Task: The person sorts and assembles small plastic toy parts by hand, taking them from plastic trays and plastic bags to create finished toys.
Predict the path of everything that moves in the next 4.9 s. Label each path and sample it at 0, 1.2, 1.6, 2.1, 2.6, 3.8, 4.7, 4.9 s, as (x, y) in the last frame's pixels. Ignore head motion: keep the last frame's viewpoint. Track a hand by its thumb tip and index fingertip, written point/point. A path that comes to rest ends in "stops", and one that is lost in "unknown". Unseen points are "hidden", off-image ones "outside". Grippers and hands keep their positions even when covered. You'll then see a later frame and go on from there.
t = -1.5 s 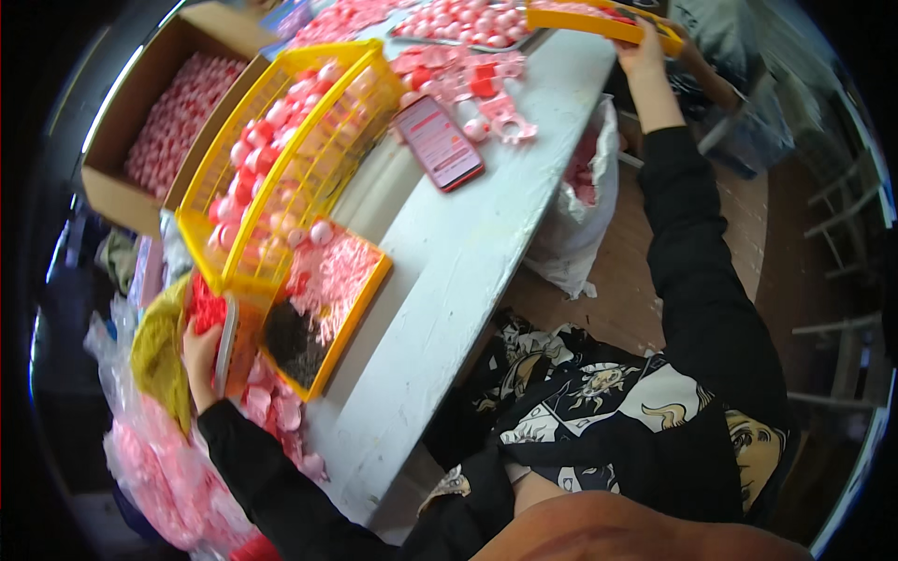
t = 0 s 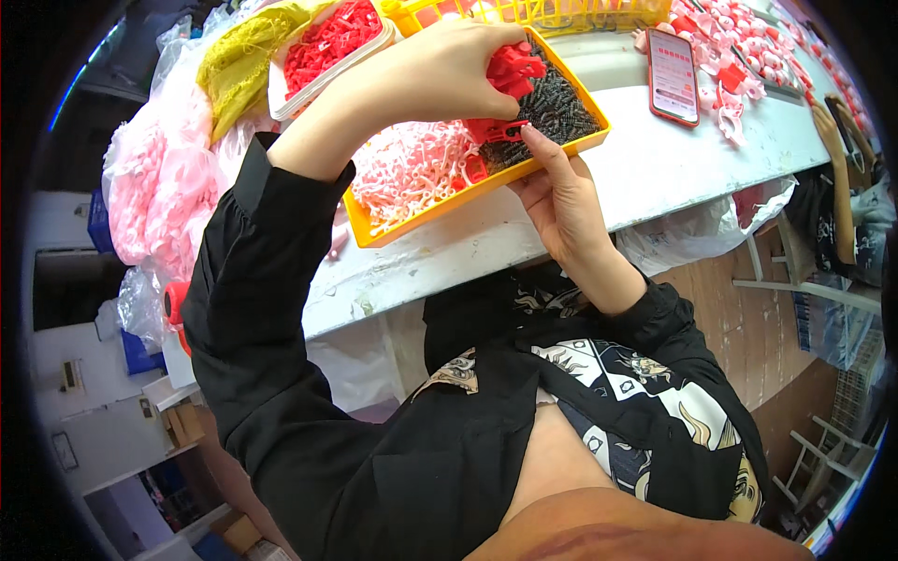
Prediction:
yellow tray of small plastic parts: (470, 151) (755, 113) (797, 167) (783, 153) (815, 149) (772, 39) stops
handful of red plastic clips: (512, 73) (771, 115) (801, 165) (782, 147) (832, 163) hidden hidden hidden
left hand: (511, 103)/(519, 42) outside (619, 113)/(612, 107) (765, 81)/(758, 52) (500, 203)/(505, 158) (579, 306)/(584, 299) stops
right hand: (534, 130)/(520, 112) (794, 156)/(794, 139) (814, 202)/(813, 188) (799, 182)/(797, 168) (835, 179)/(836, 172) (693, 104)/(683, 89) (694, 90)/(687, 76) (690, 88)/(692, 71)

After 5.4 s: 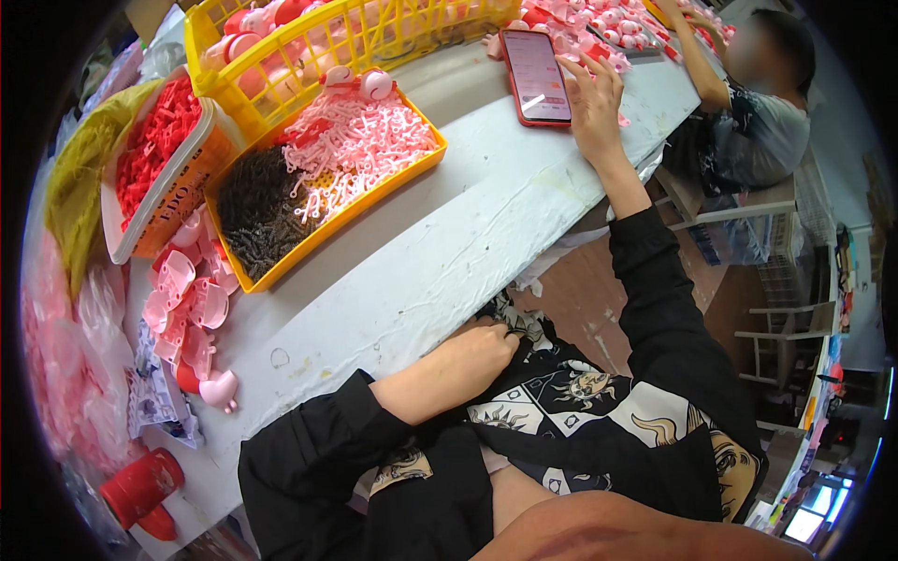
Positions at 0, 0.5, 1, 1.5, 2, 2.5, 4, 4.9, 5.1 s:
right hand: (564, 83)/(561, 61) (553, 87)/(549, 76) (584, 87)/(577, 93) (565, 86)/(556, 76) (552, 89)/(545, 72) (553, 87)/(547, 75) (549, 98)/(544, 81) (550, 92)/(547, 82) (558, 92)/(552, 82)

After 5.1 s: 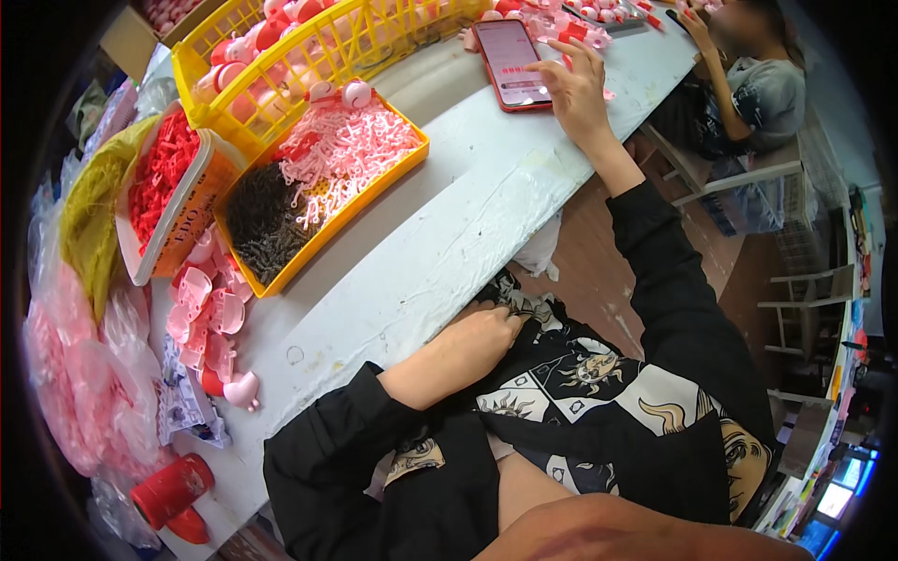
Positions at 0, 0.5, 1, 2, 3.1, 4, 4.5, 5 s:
left hand: (510, 339)/(505, 332) (509, 341)/(502, 334) (509, 341)/(502, 334) outside/(633, 493) outside outside outside unknown
right hand: (537, 75)/(531, 67) (529, 66)/(530, 41) (520, 63)/(526, 40) (533, 101)/(540, 70) (526, 69)/(533, 42) (529, 66)/(527, 39) (531, 53)/(519, 37) (540, 53)/(526, 40)

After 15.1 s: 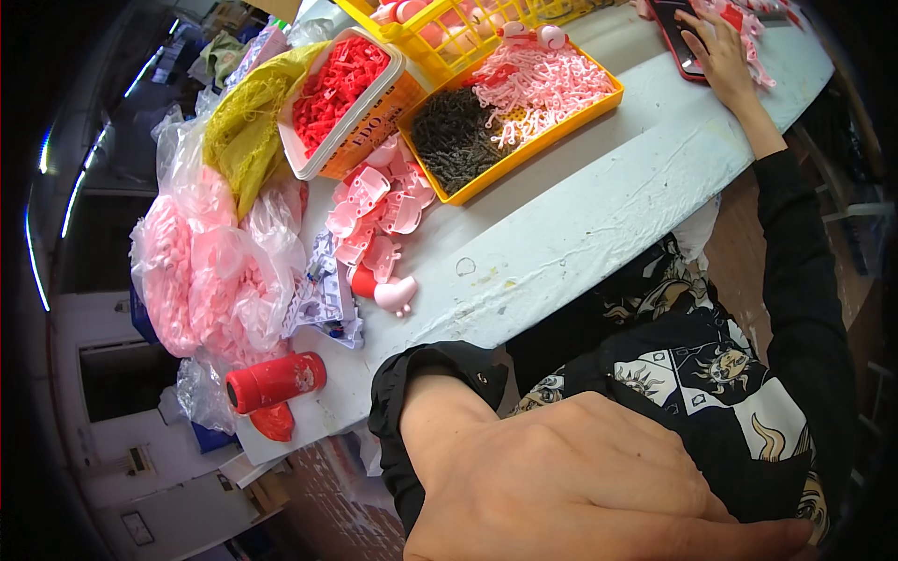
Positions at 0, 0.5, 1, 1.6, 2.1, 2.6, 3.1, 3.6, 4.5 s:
bunch of pink plastic toy shells: (380, 208) (380, 208) (380, 208) (363, 201) (363, 267) (438, 311) (456, 280) (473, 264) (473, 264)
pink and red plastic toy: (387, 292) (387, 292) (387, 292) (387, 292) (381, 297) (434, 349) (452, 325) (572, 285) (760, 214)
right hand: (687, 38)/(684, 11) (698, 34)/(698, 5) (687, 35)/(685, 12) (697, 33)/(696, 15) (701, 31)/(697, 14) (698, 45)/(692, 34) (707, 43)/(699, 30) (774, 72)/(770, 52) (796, 127)/(789, 107)

